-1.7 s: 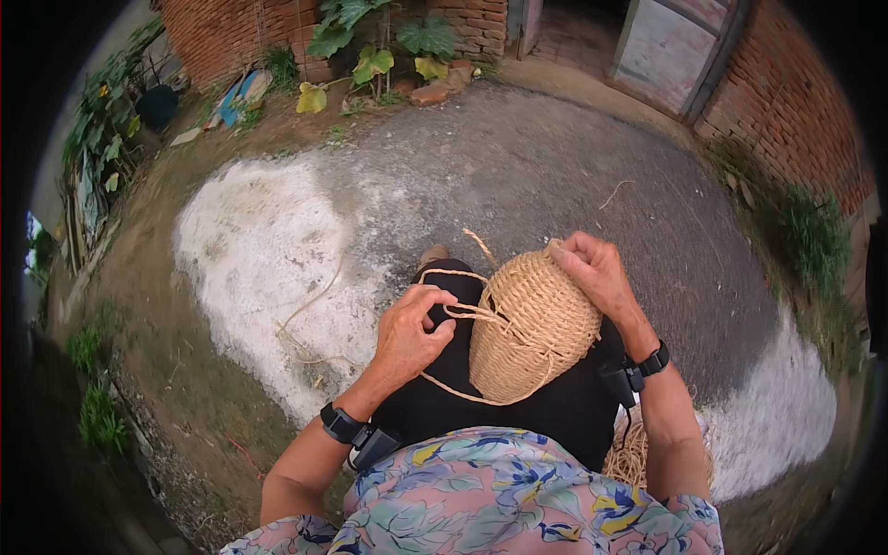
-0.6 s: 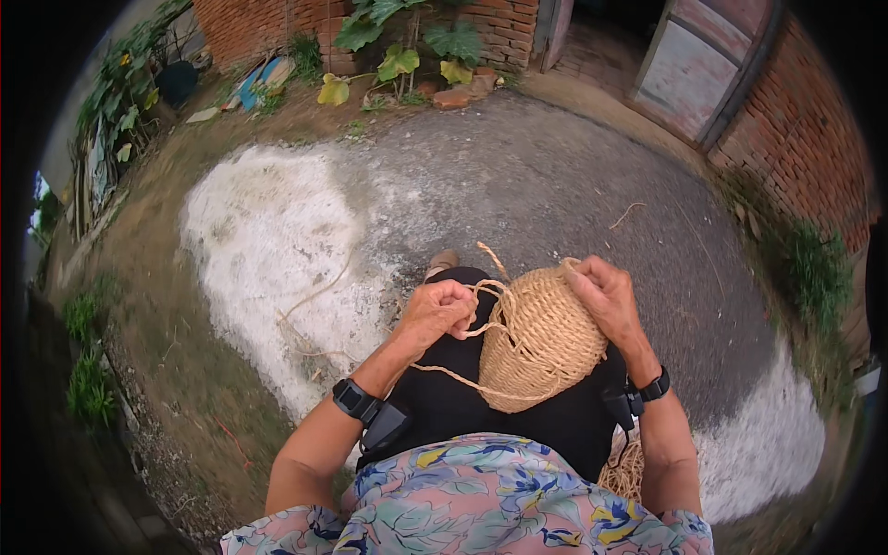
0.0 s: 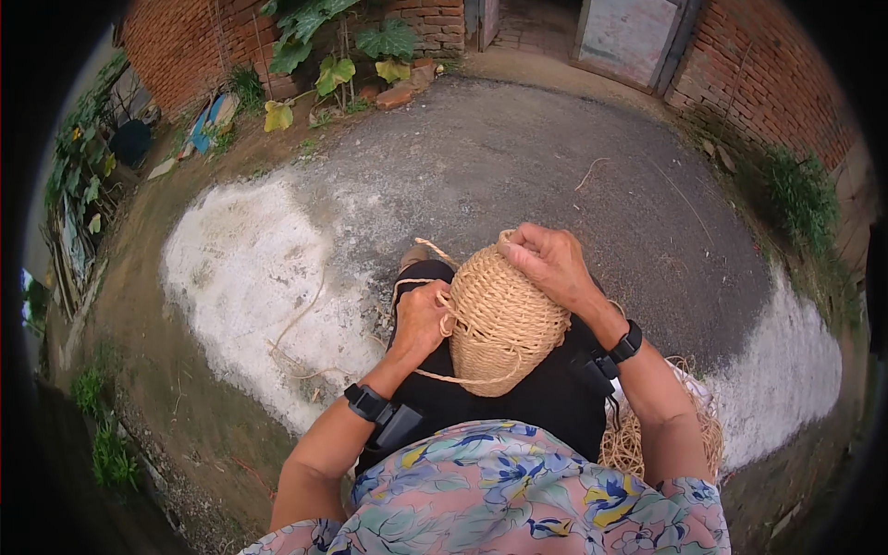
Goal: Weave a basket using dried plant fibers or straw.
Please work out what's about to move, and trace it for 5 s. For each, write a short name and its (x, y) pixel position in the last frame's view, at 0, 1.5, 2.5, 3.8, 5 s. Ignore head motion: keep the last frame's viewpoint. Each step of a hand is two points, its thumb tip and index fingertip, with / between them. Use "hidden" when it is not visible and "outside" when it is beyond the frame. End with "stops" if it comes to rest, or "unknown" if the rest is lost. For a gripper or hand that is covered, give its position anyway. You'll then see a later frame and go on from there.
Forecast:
twisted straw weaving cord: (445, 308) (460, 320) (412, 281) (444, 310) (436, 310)
left hand: (451, 300)/(448, 301) (455, 327)/(446, 321) (385, 279)/(382, 263) (436, 308)/(436, 299) (399, 301)/(398, 283)
right hand: (505, 249)/(513, 252) (513, 250)/(520, 256) (511, 251)/(520, 259) (559, 337)/(565, 324) (510, 258)/(508, 241)

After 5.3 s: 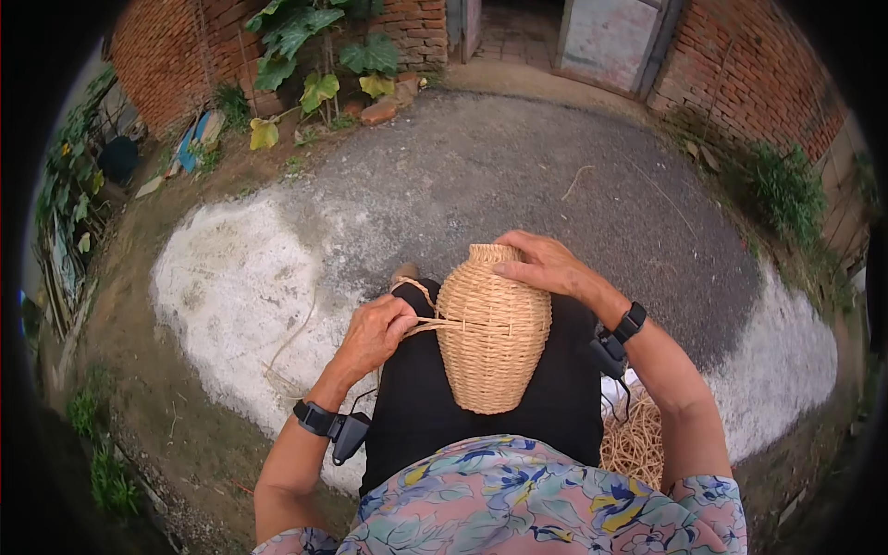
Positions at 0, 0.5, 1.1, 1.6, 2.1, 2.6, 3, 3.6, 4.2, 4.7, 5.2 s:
vase-shaped woven straw basket: (493, 327) (489, 330) (498, 331) (501, 334) (506, 335) (535, 345) (542, 357) (559, 372) (541, 346) (521, 324) (523, 322)
twisted straw weaving cord: (426, 323) (436, 326) (462, 354) (439, 336) (429, 372) (478, 395) (496, 419) (505, 433) (491, 406) (473, 361) (470, 333)
left hand: (400, 315)/(395, 316) (433, 336)/(426, 325) (449, 366)/(450, 367) (417, 322)/(431, 326) (405, 345)/(418, 341) (472, 399)/(495, 410) (494, 432)/(508, 439) (501, 450)/(515, 453) (487, 409)/(504, 413) (472, 366)/(489, 367) (485, 350)/(489, 344)
right hand: (494, 268)/(493, 251) (466, 253)/(468, 248) (483, 247)/(483, 237) (497, 253)/(493, 236) (535, 271)/(531, 245) (616, 296)/(604, 266) (636, 325)/(621, 302) (660, 377)/(650, 356) (631, 310)/(618, 278) (582, 250)/(570, 243) (567, 253)/(560, 242)

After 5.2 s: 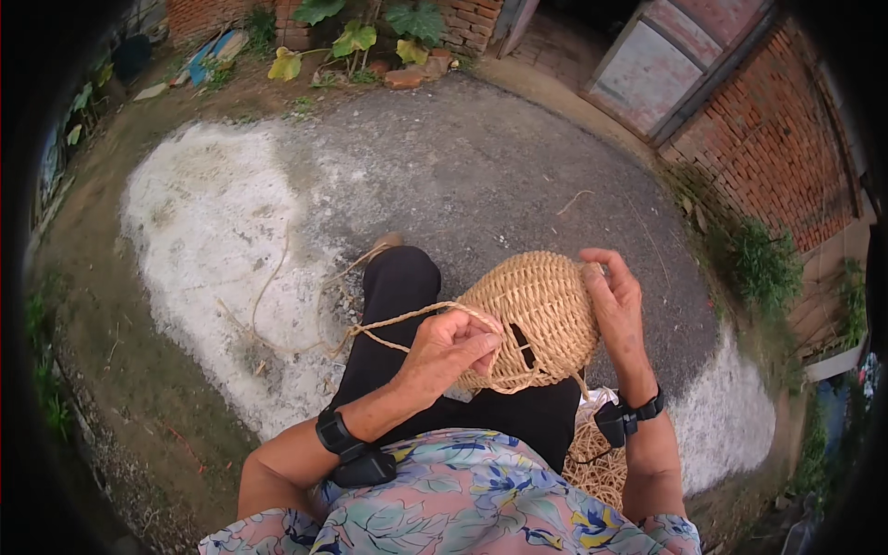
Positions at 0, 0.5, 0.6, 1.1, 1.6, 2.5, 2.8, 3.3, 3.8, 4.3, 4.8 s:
vase-shaped woven straw basket: (527, 321) (519, 320) (518, 321) (514, 319) (511, 320) (508, 332) stops
twisted straw weaving cord: (481, 319) (481, 319) (480, 320) (458, 312) (451, 320) (458, 342) (421, 301) (437, 325) (467, 342) (388, 276) (447, 332)
left hand: (494, 339)/(497, 334) (506, 343)/(502, 340) (505, 343)/(499, 341) (482, 329)/(472, 312) (474, 325)/(468, 311) (468, 354)/(470, 341) (396, 297)/(389, 301) (415, 361)/(413, 357) (459, 344)/(454, 339) (374, 280)/(371, 282) (462, 335)/(458, 326)
right hand: (588, 268)/(581, 257) (588, 277)/(584, 265) (586, 277)/(581, 266) (569, 285)/(566, 270) (562, 290)/(562, 274) (544, 281)/(538, 272) (536, 279)/(530, 270) (533, 267)/(528, 256) (536, 268)/(534, 261) (547, 281)/(542, 277) (546, 285)/(541, 279)

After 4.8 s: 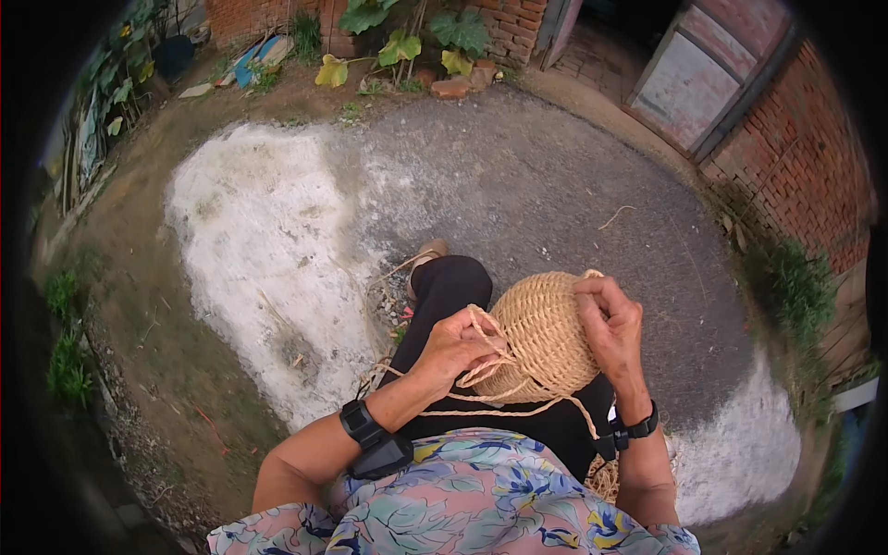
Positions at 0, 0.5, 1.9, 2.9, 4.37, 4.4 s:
twisted straw weaving cord: (486, 339) (483, 346) (511, 355) (475, 310) (393, 290) (387, 291)
left hand: (500, 342)/(496, 333) (500, 346)/(493, 326) (502, 345)/(498, 337) (459, 309)/(469, 299) (364, 265)/(361, 265) (342, 261)/(339, 259)
right hand: (583, 297)/(579, 292) (581, 299)/(578, 293) (585, 303)/(587, 290) (564, 283)/(559, 276) (558, 272)/(552, 271) (558, 271)/(551, 270)

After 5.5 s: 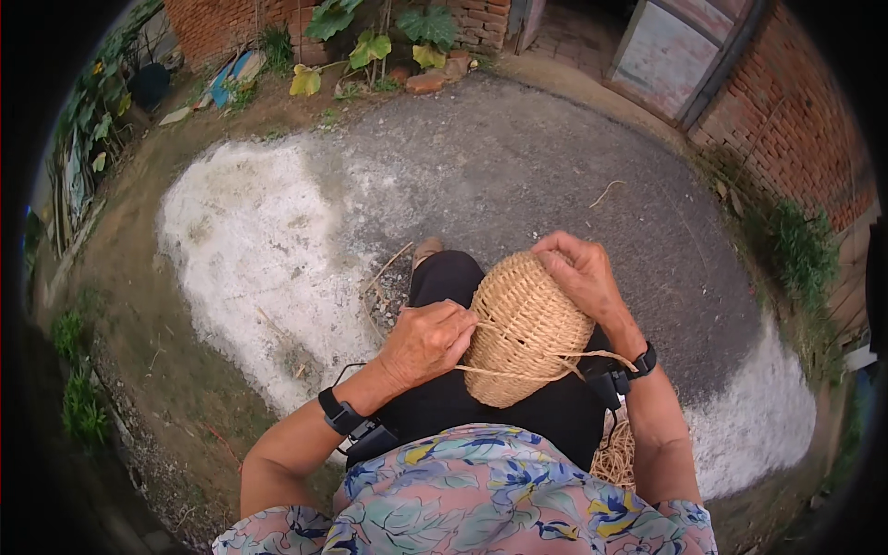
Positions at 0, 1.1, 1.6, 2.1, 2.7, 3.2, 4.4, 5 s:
vase-shaped woven straw basket: (526, 327) (524, 324) (522, 312) (524, 299) (525, 299) (528, 298) (524, 309) (526, 307)
twisted straw weaving cord: (479, 323) (446, 258) (332, 213) (470, 292) (475, 297) (450, 316) (480, 302) (478, 311)
left hand: (465, 327)/(469, 321) (449, 303)/(444, 277) (319, 243)/(332, 248) (474, 309)/(479, 312) (481, 310)/(475, 299) (476, 306)/(474, 294) (460, 289)/(466, 289) (487, 304)/(483, 290)
right hand: (545, 257)/(537, 255) (543, 253)/(541, 253) (549, 256)/(546, 253) (554, 257)/(549, 251) (552, 255)/(548, 249) (549, 252)/(547, 247) (568, 263)/(564, 252) (569, 272)/(566, 264)

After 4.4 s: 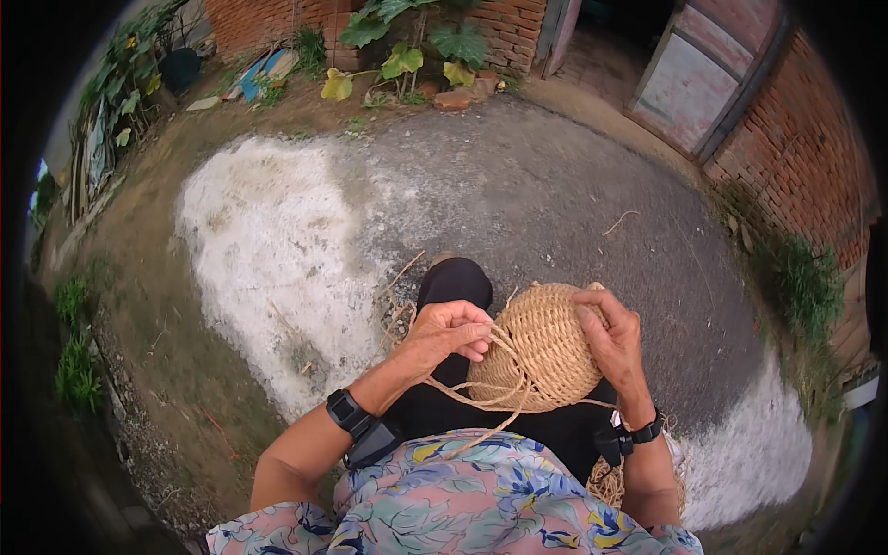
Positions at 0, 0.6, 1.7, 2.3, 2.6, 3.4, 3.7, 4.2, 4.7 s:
twisted straw weaving cord: (499, 339) (496, 345) (495, 365) (515, 352) (471, 316) (408, 295) (464, 329) (448, 300) (490, 323)
left hand: (483, 326)/(487, 324) (505, 340)/(502, 326) (500, 318)/(501, 311) (509, 352)/(506, 354) (439, 298)/(437, 295) (326, 250)/(317, 259) (448, 313)/(447, 293) (424, 298)/(422, 281) (494, 318)/(481, 326)
right hand: (581, 311)/(578, 301) (582, 320)/(580, 312) (569, 325)/(567, 319) (580, 302)/(583, 282) (580, 300)/(581, 283) (570, 301)/(566, 291) (568, 299)/(565, 287) stops

